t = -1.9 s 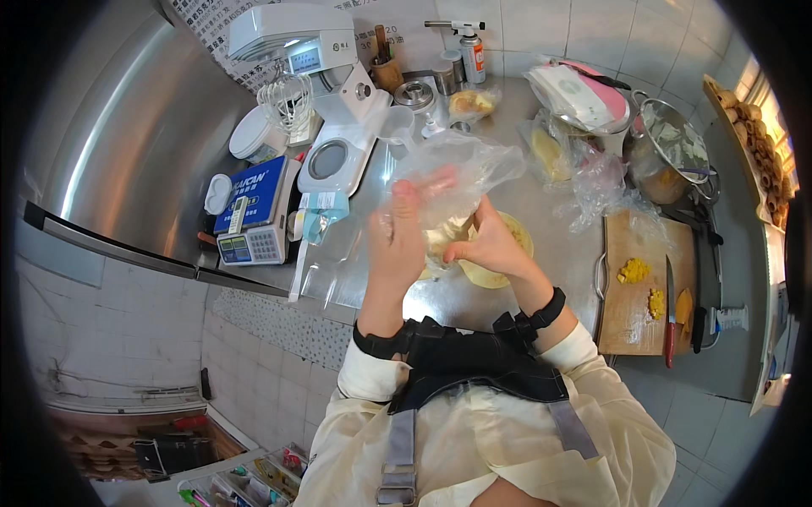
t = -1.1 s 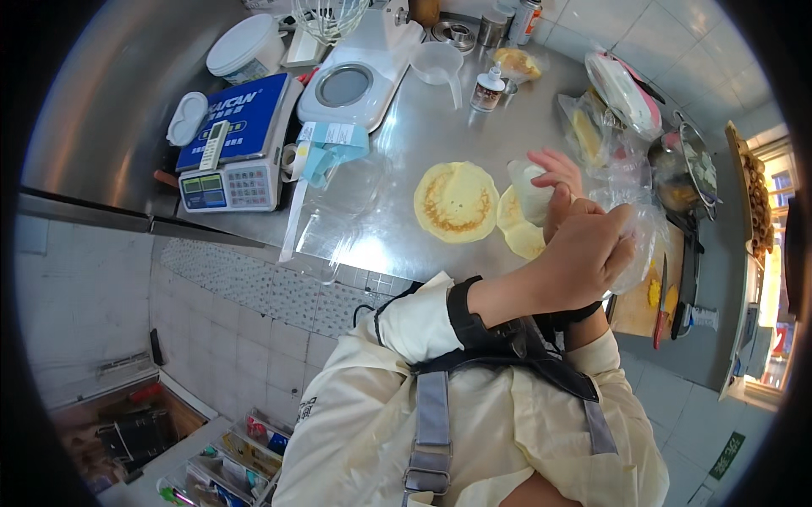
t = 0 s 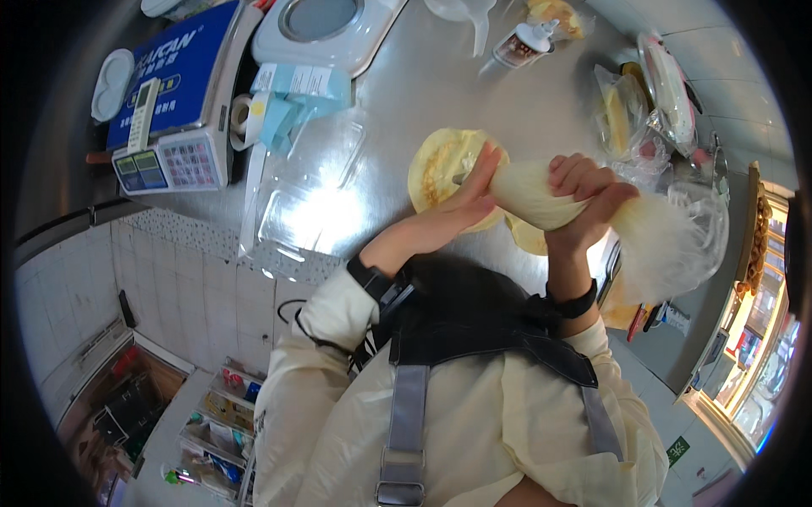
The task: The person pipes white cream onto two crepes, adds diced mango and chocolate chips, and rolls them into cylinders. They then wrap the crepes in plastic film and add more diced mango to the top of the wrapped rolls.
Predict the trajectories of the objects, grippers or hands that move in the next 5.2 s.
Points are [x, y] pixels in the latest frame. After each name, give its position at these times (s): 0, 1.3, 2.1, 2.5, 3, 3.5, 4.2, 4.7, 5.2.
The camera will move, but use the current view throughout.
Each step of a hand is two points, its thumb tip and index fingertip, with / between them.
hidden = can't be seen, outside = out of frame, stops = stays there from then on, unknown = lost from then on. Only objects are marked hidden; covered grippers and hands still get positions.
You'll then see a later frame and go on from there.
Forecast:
piping bag of white cream: [558, 200] [561, 189] [535, 185] [514, 214] [534, 211] [544, 201] [619, 273] [604, 226] [614, 243]
left hand: [491, 194]/[497, 160] [509, 214]/[515, 180] unknown
right hand: [637, 204]/[581, 195] [606, 175]/[566, 183] [581, 160]/[541, 181] [560, 180]/[528, 213] [582, 179]/[547, 210] [579, 166]/[552, 199] [652, 268]/[619, 253] [634, 229]/[606, 223] [638, 245]/[618, 241]

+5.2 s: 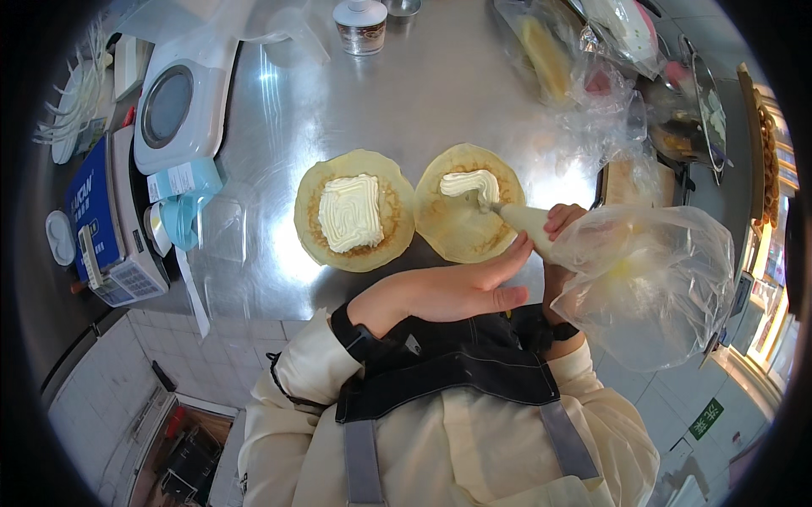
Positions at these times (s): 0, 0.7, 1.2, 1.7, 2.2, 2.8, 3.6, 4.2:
piping bag of white cream: [558, 241] [547, 258] [519, 253] [547, 277] [530, 241] [591, 246] [402, 214] [526, 217]
right hand: [595, 238]/[567, 234] [587, 240]/[533, 237] [568, 229]/[515, 248] [593, 250]/[546, 274] [577, 210]/[530, 241] [643, 223]/[610, 250] [434, 197]/[417, 229] [576, 194]/[541, 204]

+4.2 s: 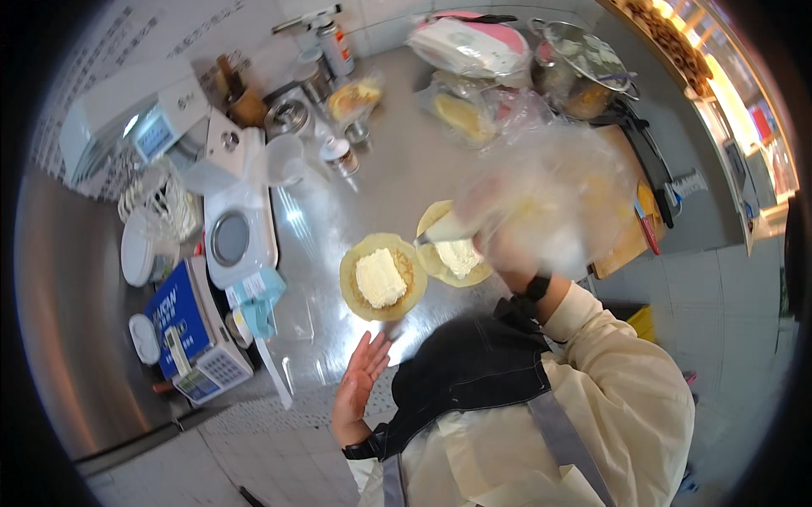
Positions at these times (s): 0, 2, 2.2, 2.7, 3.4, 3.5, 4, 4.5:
piping bag of white cream: [488, 223] [635, 144] stops
clear disposable plastic glove: hidden [581, 123] [602, 121] [571, 242] [593, 254] [591, 234] [563, 209] [567, 195]
red-handled kitchen knife: [641, 215] [641, 215] [641, 215] [641, 215] [641, 215] [641, 215] [625, 200] [642, 225]
left hand: [354, 373]/[369, 333] [376, 333]/[374, 287] [396, 326]/[397, 271] [545, 232]/[565, 222] [605, 221]/[586, 188] [613, 213]/[593, 185] [588, 193]/[582, 174] [590, 193]/[594, 183]
right hand: [509, 187]/[490, 208] [600, 122]/[603, 121] [619, 131]/[621, 129] [556, 298]/[563, 294] [630, 308]/[630, 305] [640, 272]/[640, 268] [638, 234]/[642, 220] [652, 259]/[654, 249]

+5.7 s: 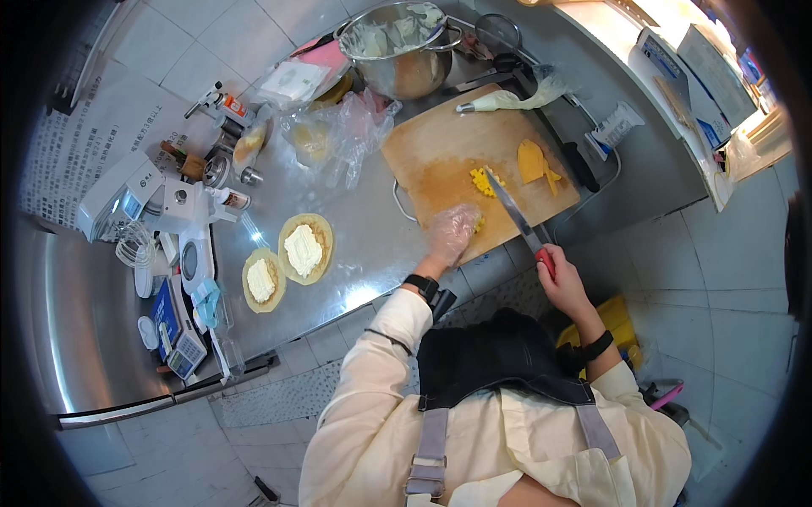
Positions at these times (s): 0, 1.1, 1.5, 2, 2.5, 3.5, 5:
clear disposable plastic glove: [453, 232] [468, 277] [465, 282] [457, 292] [389, 307] [274, 319] [247, 296]
red-handled kitchen knife: [520, 222] [515, 262] [516, 234] [519, 265] [512, 253] [453, 270] [400, 274]
handful of diced mango: [477, 224] [467, 258] [468, 271] [464, 281] [400, 296] [270, 310] [255, 283]
left hand: [471, 219]/[474, 213] [443, 245]/[486, 240] [445, 249]/[481, 246] [452, 261]/[478, 254] [392, 280]/[420, 271] [254, 302]/[263, 290] [245, 281]/[238, 264]
right hand: [540, 266]/[543, 249] [550, 275]/[546, 266] [558, 243]/[550, 234] [559, 265]/[552, 259] [551, 275]/[542, 262] [501, 282]/[488, 271] [442, 296]/[428, 281]

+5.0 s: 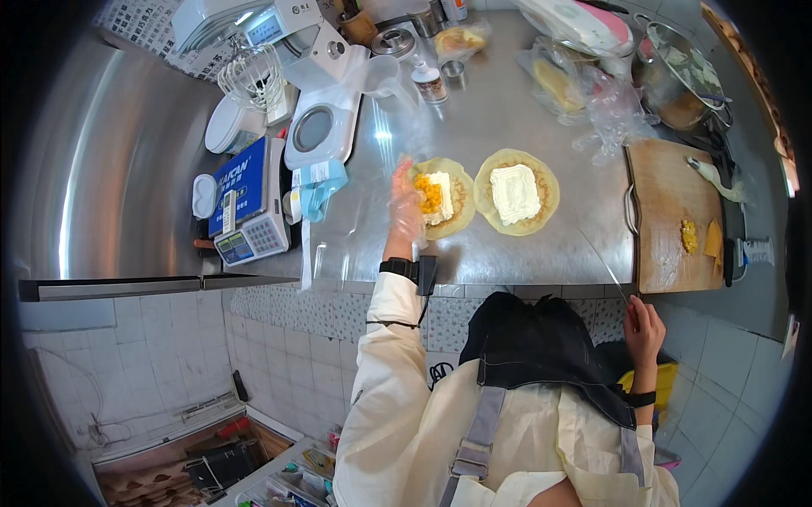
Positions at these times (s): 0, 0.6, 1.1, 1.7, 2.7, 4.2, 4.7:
clear disposable plastic glove: [406, 203] [396, 201] [396, 204] [421, 225] [478, 251] [406, 223] [405, 229]
red-handled kitchen knife: [614, 276] [616, 279] [470, 225] [496, 188] [576, 220] [508, 202] [479, 211]
left hand: [419, 185]/[408, 158] [397, 178]/[397, 152] [394, 185]/[390, 157] [443, 213]/[428, 186] [462, 220]/[494, 195] [395, 201]/[401, 178] [372, 209]/[399, 184]
right hand: [631, 312]/[635, 297] [628, 314]/[633, 298] [507, 254]/[501, 235] [536, 220]/[525, 201] [601, 269]/[599, 247] [539, 235]/[531, 228] [519, 245]/[513, 228]

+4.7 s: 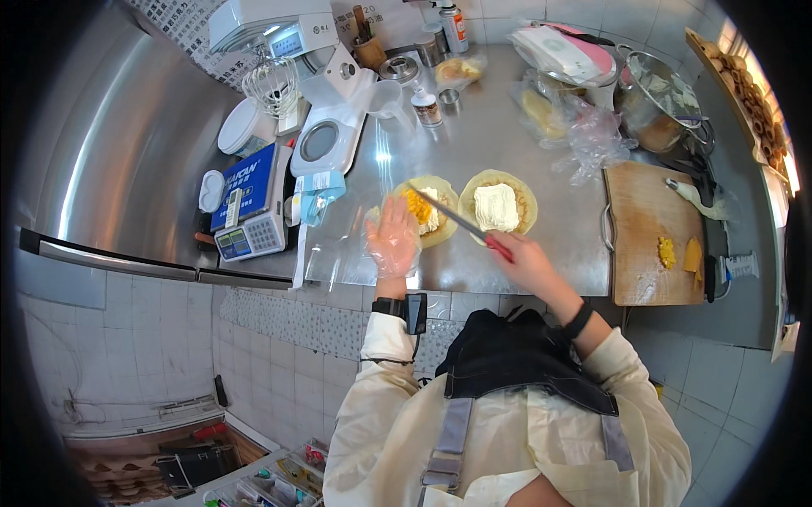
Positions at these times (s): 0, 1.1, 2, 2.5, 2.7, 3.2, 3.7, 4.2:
clear disposable plastic glove: [393, 238] hidden [642, 252] hidden hidden hidden hidden hidden
red-handled kitchen knife: [461, 222] [589, 193] [689, 236] hidden hidden hidden hidden hidden
right hand: [495, 254]/[491, 239] [582, 246]/[581, 247] [690, 269]/[699, 257] [595, 321]/[586, 318] [539, 315]/[533, 314] [363, 357]/[364, 369] outside outside

